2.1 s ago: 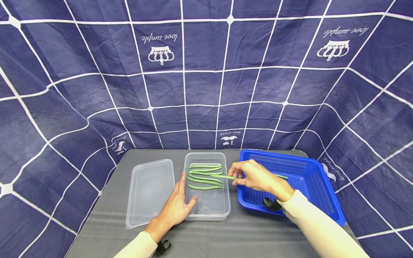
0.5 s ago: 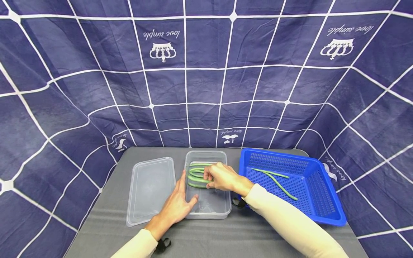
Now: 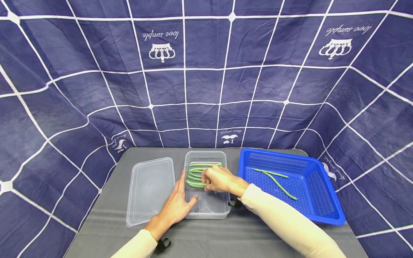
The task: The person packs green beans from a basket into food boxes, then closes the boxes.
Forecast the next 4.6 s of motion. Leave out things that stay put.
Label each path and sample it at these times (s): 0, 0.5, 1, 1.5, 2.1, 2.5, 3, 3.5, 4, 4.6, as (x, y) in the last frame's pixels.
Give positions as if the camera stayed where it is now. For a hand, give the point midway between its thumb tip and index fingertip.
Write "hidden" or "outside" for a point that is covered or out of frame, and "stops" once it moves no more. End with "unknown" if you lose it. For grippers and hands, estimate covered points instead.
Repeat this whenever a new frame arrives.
green bean: (205, 185) (204, 196) stops
left hand: (188, 185) (188, 186) (188, 186) (188, 186) (187, 191) (186, 193) stops
right hand: (202, 190) (203, 191) (206, 187) (215, 180) (235, 171) (255, 172) (268, 179) (274, 186) (277, 183) (273, 179)

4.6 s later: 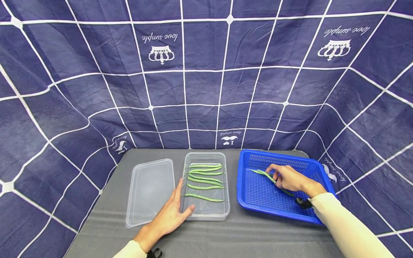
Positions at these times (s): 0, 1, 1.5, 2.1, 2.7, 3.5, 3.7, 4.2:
green bean: (276, 183) (262, 177) (250, 176) (237, 176) (223, 176) (210, 181) (209, 182) (206, 185)
right hand: (273, 180) (257, 177) (247, 178) (232, 177) (217, 178) (204, 183) (203, 185) (200, 187)

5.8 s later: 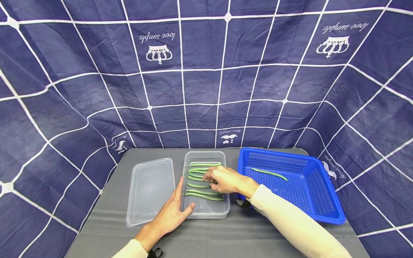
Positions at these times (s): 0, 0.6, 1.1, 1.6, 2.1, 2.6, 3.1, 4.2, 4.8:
right hand: (205, 186) (216, 178) (230, 172) (248, 168) (260, 172) (263, 177) (264, 179) (265, 178) (265, 175)

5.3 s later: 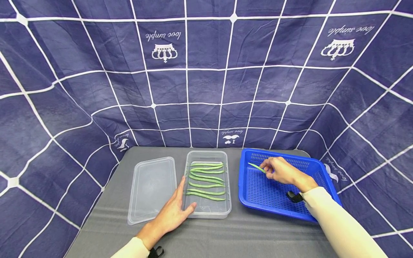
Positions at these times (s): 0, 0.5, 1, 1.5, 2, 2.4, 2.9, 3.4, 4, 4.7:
green bean: (265, 172) (260, 170) (254, 170) (247, 173) (235, 177) (225, 180) (215, 184) (208, 190) (204, 193) (204, 201)
right hand: (264, 174) (259, 172) (253, 172) (243, 174) (231, 179) (221, 183) (212, 187) (204, 192) (201, 196) (201, 196)

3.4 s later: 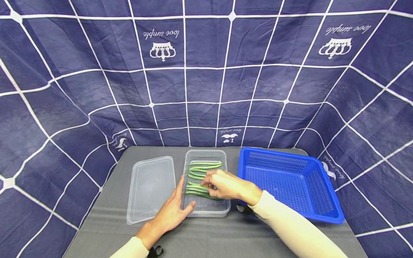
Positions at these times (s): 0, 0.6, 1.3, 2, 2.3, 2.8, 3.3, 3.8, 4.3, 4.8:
green bean: (208, 188) (204, 192) (209, 201) stops
clear plastic lid: (152, 188) (152, 188) (152, 188) (152, 188) (152, 188) (152, 188) (154, 188) (154, 187) (152, 180) (151, 166)
left hand: (186, 191) (186, 191) (186, 191) (185, 190) (175, 183) (145, 174) (136, 175) (137, 176) (134, 168) (131, 156)
right hand: (203, 191) (200, 195) (200, 195) (191, 188) (182, 182) (169, 175) (159, 171) (158, 173) (157, 172) (162, 162)

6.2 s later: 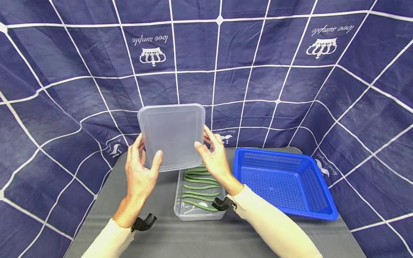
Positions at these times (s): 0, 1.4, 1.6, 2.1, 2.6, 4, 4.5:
clear plastic lid: (172, 138) (201, 165) (201, 169) (201, 174) (200, 177) stops
left hand: (147, 143) (174, 180) (176, 182) (181, 190) (182, 194) (183, 201) (185, 202)
right hand: (196, 135) (221, 171) (220, 174) (218, 183) (217, 187) (221, 193) (220, 194)

